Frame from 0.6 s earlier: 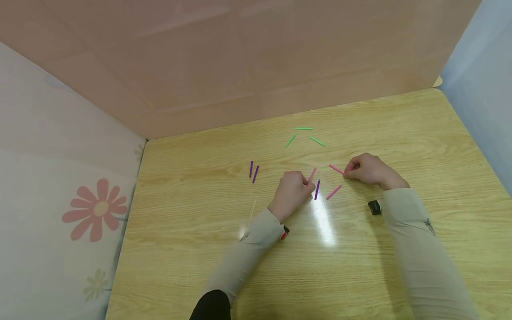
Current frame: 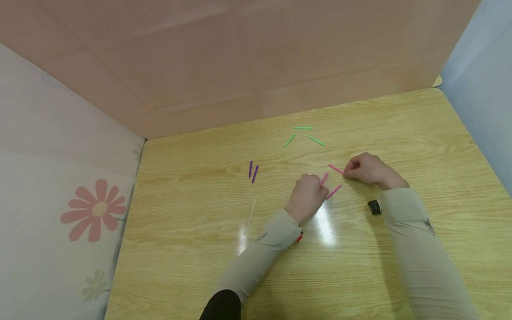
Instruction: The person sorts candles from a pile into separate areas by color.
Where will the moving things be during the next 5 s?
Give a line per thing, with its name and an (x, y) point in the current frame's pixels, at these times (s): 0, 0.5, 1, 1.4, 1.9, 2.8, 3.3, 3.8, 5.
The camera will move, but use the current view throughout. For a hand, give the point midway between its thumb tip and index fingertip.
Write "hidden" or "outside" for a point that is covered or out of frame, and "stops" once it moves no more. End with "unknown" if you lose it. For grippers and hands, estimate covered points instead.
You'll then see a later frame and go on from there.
left hand: (325, 195) (329, 194) (332, 192) (332, 192) (331, 192) (314, 186) (318, 193) (322, 198) (309, 202)

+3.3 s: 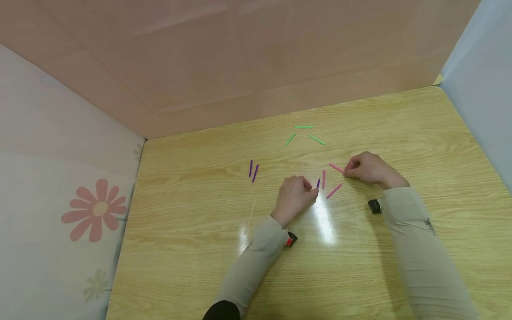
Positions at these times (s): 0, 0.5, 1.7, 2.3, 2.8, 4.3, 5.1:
purple candle: (318, 188) (317, 188) (311, 187) (292, 176) (278, 167) (277, 160) (276, 160)
left hand: (318, 193) (322, 198) (309, 202) (291, 189) (276, 173) (273, 161) (271, 158)

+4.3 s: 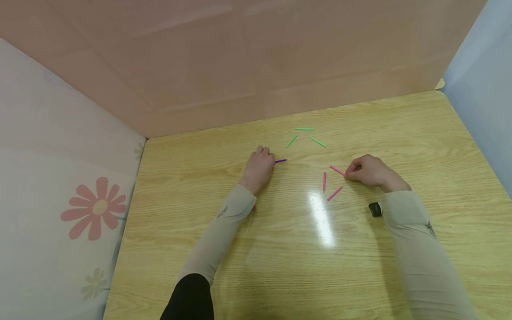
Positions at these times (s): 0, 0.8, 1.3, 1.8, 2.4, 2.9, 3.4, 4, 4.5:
purple candle: (252, 169) (252, 169) (252, 169) (252, 169) (252, 169) (251, 168) (250, 168) (253, 162) (262, 162)
left hand: (274, 163) (272, 160) (253, 157) (254, 171) (254, 175) (255, 175) (254, 176) (256, 169) (264, 171)

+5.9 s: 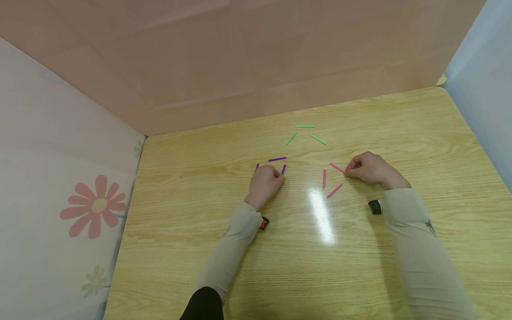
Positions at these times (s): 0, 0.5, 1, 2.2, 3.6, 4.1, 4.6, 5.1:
left hand: (285, 178) (286, 180) (286, 180) (258, 169) (258, 179) (259, 178) (263, 174) (267, 175)

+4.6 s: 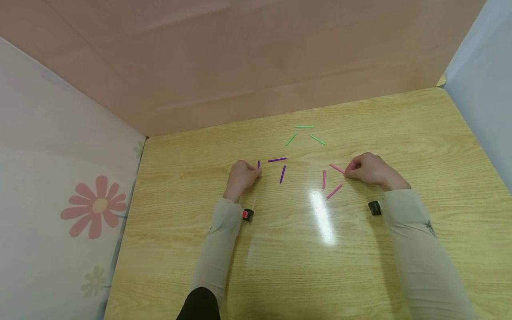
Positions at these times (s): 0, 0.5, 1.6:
purple candle: (258, 168) (262, 169) (270, 174)
left hand: (263, 175) (268, 176) (273, 181)

